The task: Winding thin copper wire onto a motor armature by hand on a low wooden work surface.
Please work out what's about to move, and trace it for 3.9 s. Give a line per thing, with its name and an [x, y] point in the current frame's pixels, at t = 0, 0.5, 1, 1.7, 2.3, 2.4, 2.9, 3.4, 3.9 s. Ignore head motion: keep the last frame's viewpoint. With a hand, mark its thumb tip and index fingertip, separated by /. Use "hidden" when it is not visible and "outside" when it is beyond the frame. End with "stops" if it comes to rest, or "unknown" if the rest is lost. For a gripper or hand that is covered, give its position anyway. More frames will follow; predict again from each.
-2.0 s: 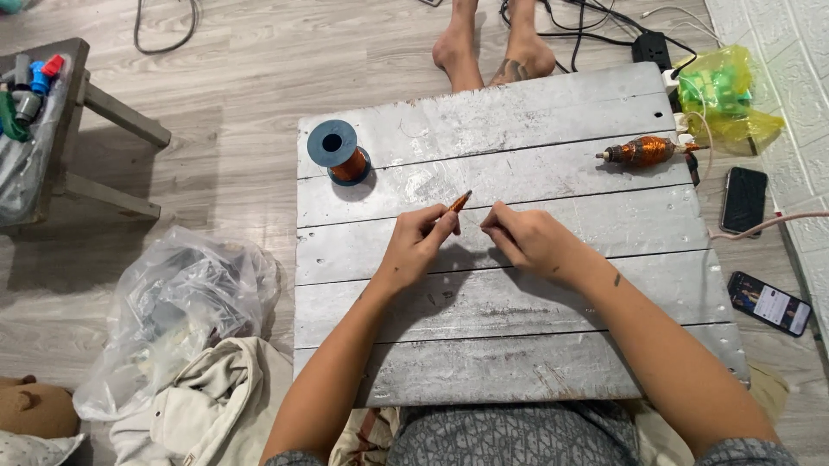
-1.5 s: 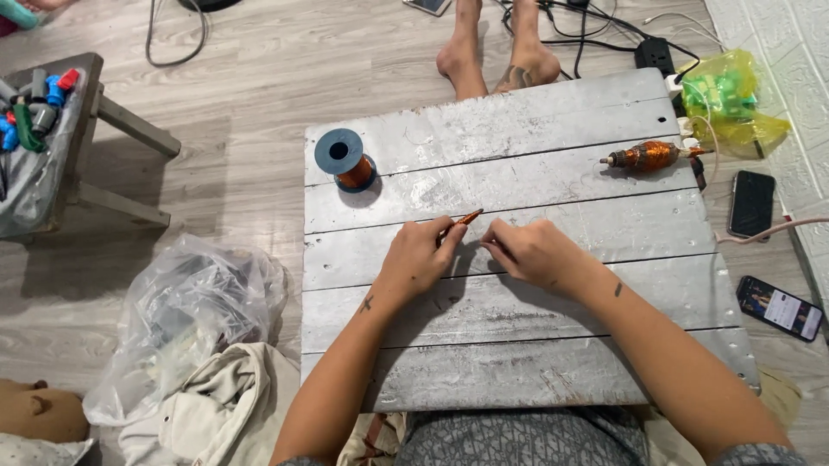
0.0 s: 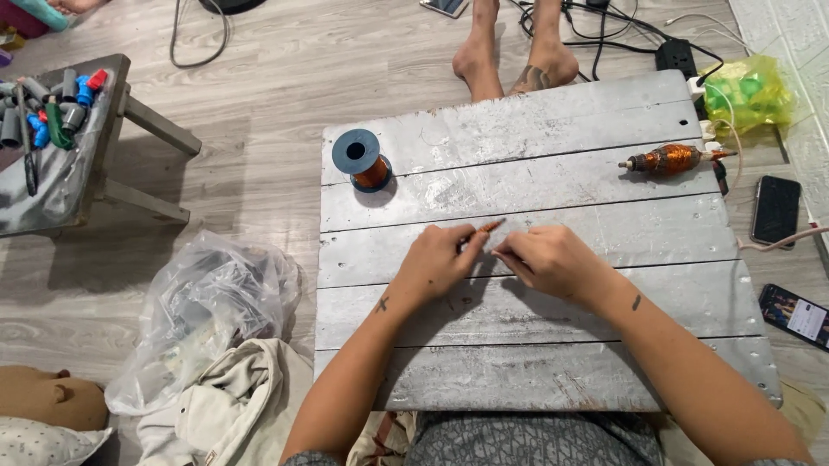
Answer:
thin rod wrapped in copper wire: [486, 228] [505, 274] [487, 235] [483, 222] [484, 230] [482, 229] [485, 226] [489, 229] [495, 229]
left hand: [484, 237]/[475, 253] [500, 278]/[485, 282] [487, 242]/[487, 262] [483, 230]/[479, 250] [480, 242]/[473, 239] [475, 243]/[471, 234] [478, 237]/[473, 235] [486, 240]/[482, 238] [488, 237]/[487, 236]

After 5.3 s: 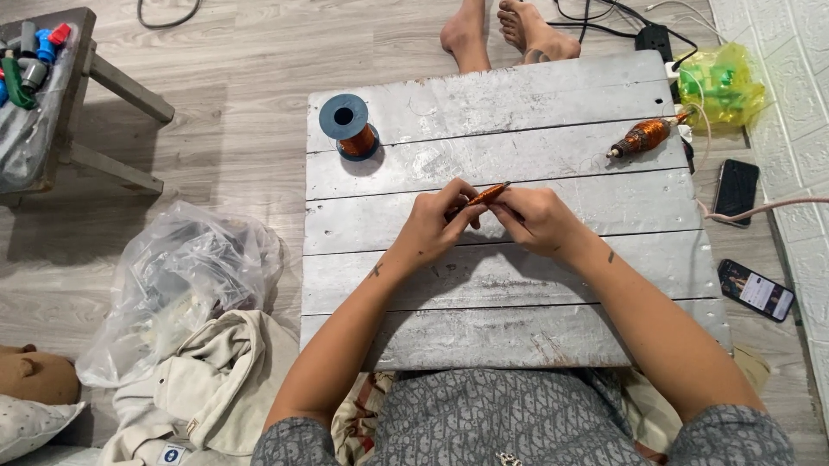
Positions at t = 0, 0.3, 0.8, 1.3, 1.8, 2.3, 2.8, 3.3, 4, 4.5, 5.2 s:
thin rod wrapped in copper wire: [486, 195] [485, 189] [498, 247] [475, 191] [478, 187] [472, 178] [500, 234] [481, 221] [471, 185] [493, 234] [471, 185]
left hand: [482, 205]/[480, 203] [477, 194]/[482, 199] [493, 250]/[483, 246] [467, 196]/[468, 207] [469, 191]/[471, 212] [467, 188]/[466, 208] [489, 233]/[484, 242] [479, 224]/[476, 226] [466, 192]/[465, 208] [481, 237]/[476, 246] [463, 194]/[462, 187]

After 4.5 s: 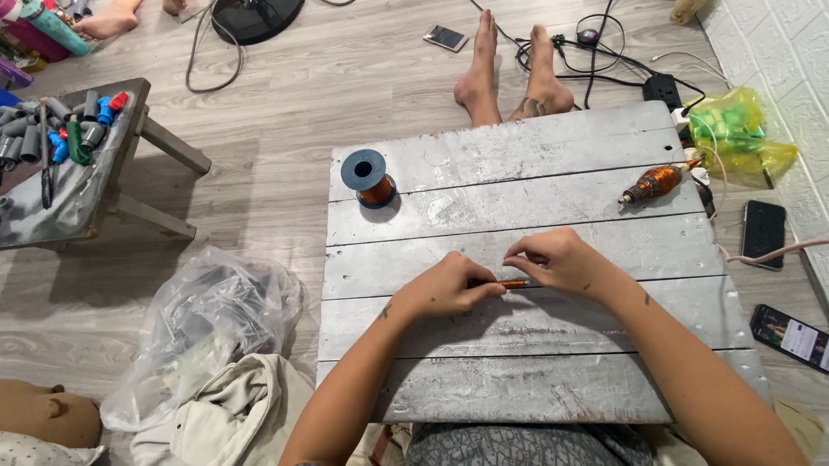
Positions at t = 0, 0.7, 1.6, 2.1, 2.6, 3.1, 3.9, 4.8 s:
thin rod wrapped in copper wire: [509, 283] [486, 235] [480, 226] [485, 242] [480, 240] [495, 246] [486, 247] [488, 243]
black smartphone with colorful lock screen: [763, 233] [763, 233] [763, 233] [763, 233] [763, 233] [764, 229] [738, 243] [738, 247]
left hand: [497, 286]/[493, 295] [479, 244]/[478, 238] [472, 239]/[475, 248] [474, 248]/[468, 256] [477, 245]/[460, 256] [496, 248]/[470, 259] stops
right hand: [507, 260]/[507, 258] [501, 254]/[503, 257] [500, 260]/[502, 257] [498, 260]/[499, 258] [527, 300]/[526, 280] [745, 235]/[758, 233] [701, 260]/[765, 249] [697, 263]/[754, 236]

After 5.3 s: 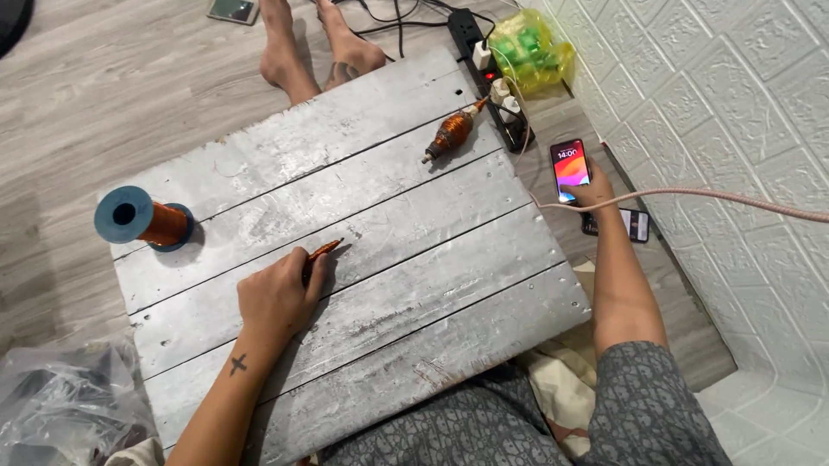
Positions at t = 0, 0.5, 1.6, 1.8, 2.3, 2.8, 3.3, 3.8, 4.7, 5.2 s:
thin rod wrapped in copper wire: [323, 250] [319, 255] [309, 261] [322, 281] [302, 282] [363, 296] [301, 265] [360, 297] [323, 289] [314, 263]
left hand: [326, 261]/[302, 271] [324, 261]/[302, 273] [314, 267]/[295, 280] [324, 285]/[303, 294] [305, 290]/[297, 298] [351, 307]/[346, 304] [300, 279]/[306, 278] [344, 312]/[345, 303] [316, 300]/[320, 307] [308, 278]/[311, 277]
right hand: [557, 183]/[586, 155] [581, 191]/[584, 161] [576, 220]/[578, 178] [426, 334]/[390, 240] [328, 283]/[303, 270] [339, 277]/[334, 281] [340, 281]/[344, 277] [346, 264]/[344, 263] [339, 274]/[334, 270] [344, 282]/[343, 282]

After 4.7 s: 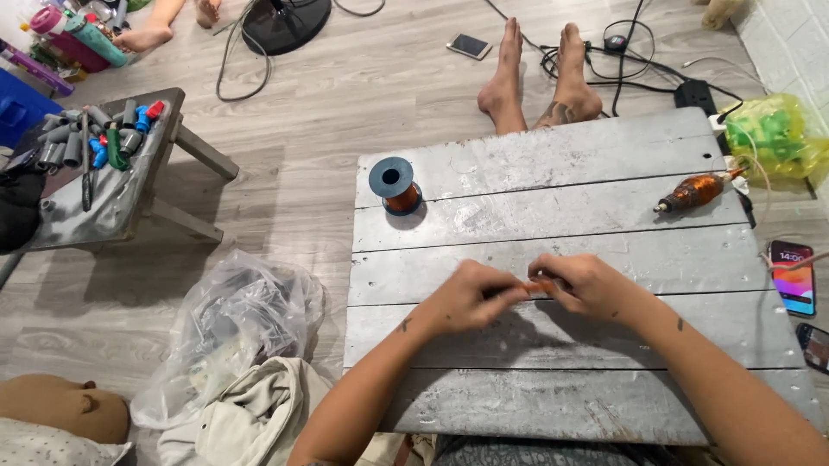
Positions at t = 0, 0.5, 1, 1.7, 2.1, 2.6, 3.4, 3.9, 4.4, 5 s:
thin rod wrapped in copper wire: [534, 287] [517, 264] [535, 311] [521, 279] [524, 269] [525, 287] [536, 271] [525, 234] [501, 218] [479, 208]
left hand: [526, 295]/[521, 303] [510, 275]/[507, 275] [530, 314]/[528, 317] [516, 285]/[516, 286] [517, 283]/[517, 288] [527, 299]/[522, 292] [539, 274]/[540, 283] [520, 248]/[519, 258] [506, 227]/[499, 250] [482, 220]/[480, 244]
right hand: [539, 281]/[535, 276] [535, 291]/[537, 290] [538, 291]/[532, 290] [534, 288]/[530, 284] [533, 284]/[534, 282] [532, 275]/[544, 276] [545, 263]/[545, 266] [550, 259]/[547, 258] [556, 335]/[550, 336] [582, 375]/[585, 372]

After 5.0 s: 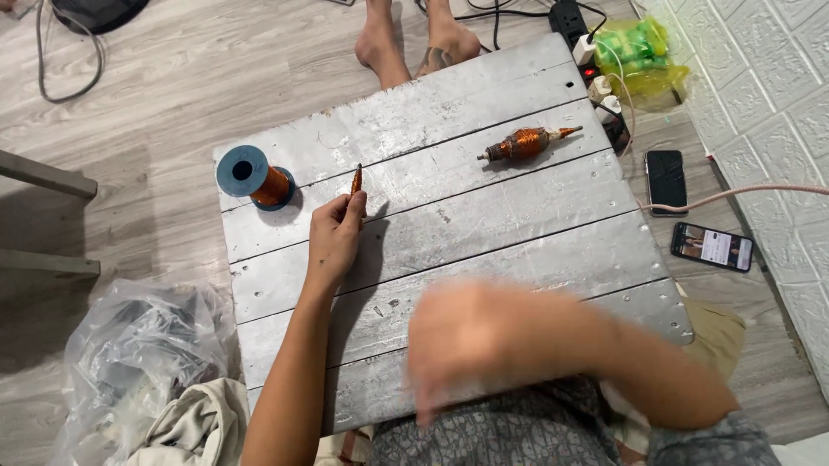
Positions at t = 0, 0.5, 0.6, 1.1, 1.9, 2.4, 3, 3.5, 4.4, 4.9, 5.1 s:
thin rod wrapped in copper wire: [356, 184] [356, 184] [354, 182] [349, 181] [77, 229] [55, 407] [352, 235] [393, 229] [382, 222] [389, 250] [342, 236]
black smartphone playing a video: [712, 246] [712, 246] [712, 246] [712, 246] [712, 246] [712, 246] [712, 246] [712, 246] [694, 265] [752, 231] [752, 231]
left hand: [361, 196]/[367, 222] [357, 194]/[363, 220] [357, 193]/[362, 220] [351, 193]/[358, 218] [89, 232]/[126, 258] [8, 364]/[30, 375] [350, 248]/[352, 237] [394, 239]/[389, 241] [384, 230]/[382, 233] [393, 256]/[394, 248] [350, 244]/[356, 252]
right hand: [438, 364]/[442, 359] [533, 157]/[508, 128] [517, 170]/[502, 131] [520, 167]/[505, 142] [528, 164]/[510, 136] [518, 149]/[519, 115] [389, 276]/[369, 206] [724, 302]/[724, 271] [680, 281]/[726, 268] [473, 330]/[482, 251] [387, 295]/[432, 192]

